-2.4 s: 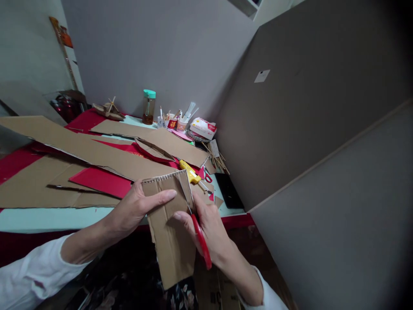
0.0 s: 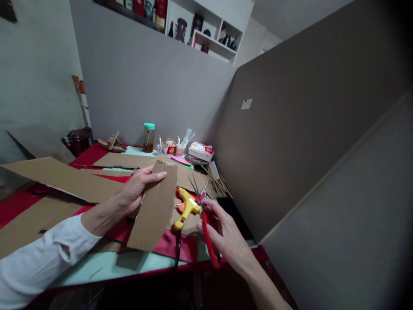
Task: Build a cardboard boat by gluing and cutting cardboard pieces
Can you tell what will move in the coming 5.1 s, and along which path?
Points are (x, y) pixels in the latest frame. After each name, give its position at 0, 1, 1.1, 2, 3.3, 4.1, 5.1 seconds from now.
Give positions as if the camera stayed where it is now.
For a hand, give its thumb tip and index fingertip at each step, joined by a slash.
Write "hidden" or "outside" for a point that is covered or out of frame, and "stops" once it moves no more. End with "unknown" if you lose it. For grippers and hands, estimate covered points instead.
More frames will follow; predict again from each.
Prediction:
large red-handled scissors: (205, 220) (203, 171) (205, 169) (176, 191) (178, 193) (181, 192) (186, 191)
small creased cardboard piece: (155, 207) (160, 179) (162, 172) (134, 167) (131, 171) (130, 181) (139, 171)
right hand: (197, 223)/(198, 207) (192, 167)/(197, 167) (193, 164)/(199, 164) (165, 195)/(166, 186) (169, 189)/(164, 195) (171, 189)/(173, 196) (173, 187)/(175, 198)

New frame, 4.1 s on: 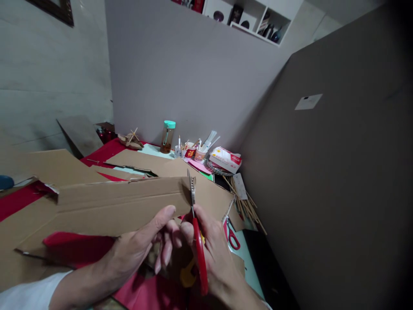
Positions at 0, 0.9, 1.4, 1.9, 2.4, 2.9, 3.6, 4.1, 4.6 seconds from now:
large red-handled scissors: (196, 229) (204, 229) (191, 243) (195, 243) (195, 243) (193, 242) (192, 236) (197, 242) (201, 248)
small creased cardboard piece: (124, 205) (139, 190) (143, 179) (145, 180) (147, 180) (145, 177) (141, 179) (142, 185) (144, 192)
left hand: (177, 205)/(176, 243) (170, 202)/(175, 215) (162, 185)/(161, 175) (163, 189)/(168, 177) (166, 187)/(168, 178) (164, 182)/(166, 180) (166, 186)/(165, 184) unknown
right hand: (182, 222)/(184, 232) (185, 221)/(187, 235) (163, 244)/(178, 235) (164, 244)/(180, 241) (163, 246)/(175, 239) (165, 242)/(175, 236) (170, 238)/(181, 239) (174, 236)/(189, 250) (171, 236)/(197, 256)

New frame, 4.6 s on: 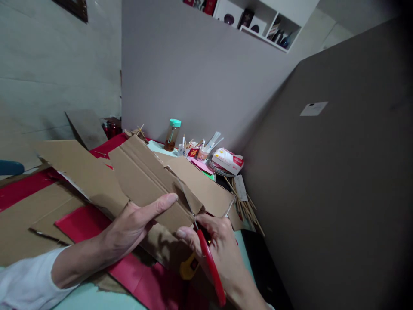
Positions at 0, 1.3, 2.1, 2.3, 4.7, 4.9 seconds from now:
large red-handled scissors: (202, 239) (205, 242) (194, 235) (193, 233) hidden outside
small creased cardboard piece: (152, 183) (156, 189) (152, 186) hidden (166, 219) (165, 217)
left hand: (183, 202)/(180, 202) (170, 185)/(171, 178) (178, 194)/(180, 192) unknown
right hand: (175, 226)/(198, 247) (172, 233)/(199, 186) (166, 224)/(182, 197) (168, 222)/(187, 187) unknown

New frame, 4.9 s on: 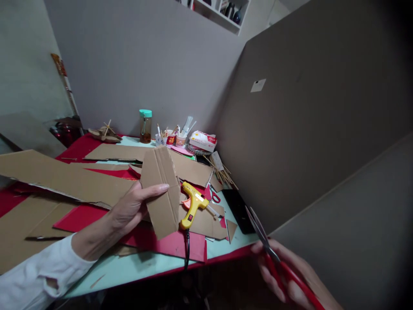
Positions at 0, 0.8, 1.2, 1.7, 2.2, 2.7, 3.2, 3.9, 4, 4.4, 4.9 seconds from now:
large red-handled scissors: (274, 257) (190, 208) (190, 205) (189, 209) (190, 209) (189, 204) (187, 210) (182, 210) (184, 211) (182, 209) (180, 208)
small creased cardboard piece: (160, 191) (158, 191) (158, 191) (160, 201) (161, 202) (163, 204) (161, 212) (160, 214) (160, 214) (162, 214) (163, 220)
left hand: (170, 186)/(166, 177) (169, 186)/(167, 178) (171, 185)/(168, 177) (167, 179)/(167, 175) (168, 181)/(170, 176) (168, 180)/(170, 177) (166, 180)/(170, 175) (165, 185)/(171, 187) (165, 185)/(170, 188) (168, 187)/(171, 194) (170, 190)/(175, 195)
right hand: (283, 285)/(251, 252) (171, 211)/(179, 205) (175, 205)/(186, 217) (166, 211)/(172, 210) (164, 208)/(179, 216) (165, 205)/(186, 217) (157, 212)/(172, 210) (156, 208)/(162, 192) (157, 208)/(168, 205) (156, 207)/(160, 188) (156, 206)/(168, 196)

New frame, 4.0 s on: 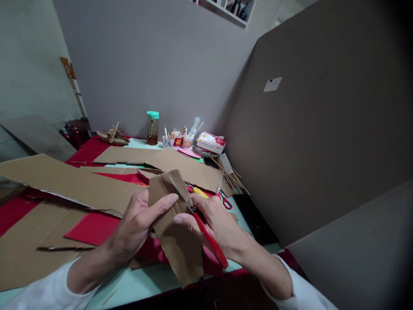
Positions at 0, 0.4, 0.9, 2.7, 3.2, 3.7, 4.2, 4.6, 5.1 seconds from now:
large red-handled scissors: (199, 222) (198, 221) (196, 220) (261, 228) (203, 186) (205, 197) (201, 206) (200, 208) (200, 210)
small creased cardboard piece: (176, 227) (177, 228) (179, 234) (157, 202) (166, 180) (163, 187) (140, 172) (146, 175) (146, 175)
left hand: (180, 196)/(184, 197) (182, 197)/(186, 204) (185, 201)/(190, 206) (156, 169)/(153, 169) (162, 172)/(154, 170) (167, 183)/(162, 187) (150, 173)/(144, 175) (157, 177)/(151, 177) (159, 176)/(155, 177)
right hand: (172, 220)/(181, 215) (171, 219)/(173, 197) (171, 218)/(183, 206) (245, 236)/(241, 208) (187, 196)/(192, 184) (193, 204)/(192, 189) (198, 217)/(190, 196) (198, 219)/(185, 198) (197, 221)/(189, 197)

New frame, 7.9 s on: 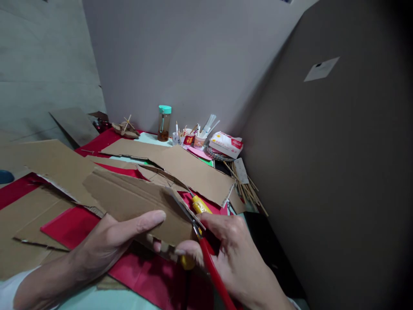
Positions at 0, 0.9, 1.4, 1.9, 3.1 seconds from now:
large red-handled scissors: (204, 245) (202, 246) (199, 239) (223, 241) (203, 177)
small creased cardboard piece: hidden (145, 210) (144, 206) (135, 191) (154, 247)
right hand: (173, 252)/(194, 251) (170, 250)/(205, 248) (169, 245)/(190, 244) (182, 256)/(190, 242) (176, 200)/(186, 177)

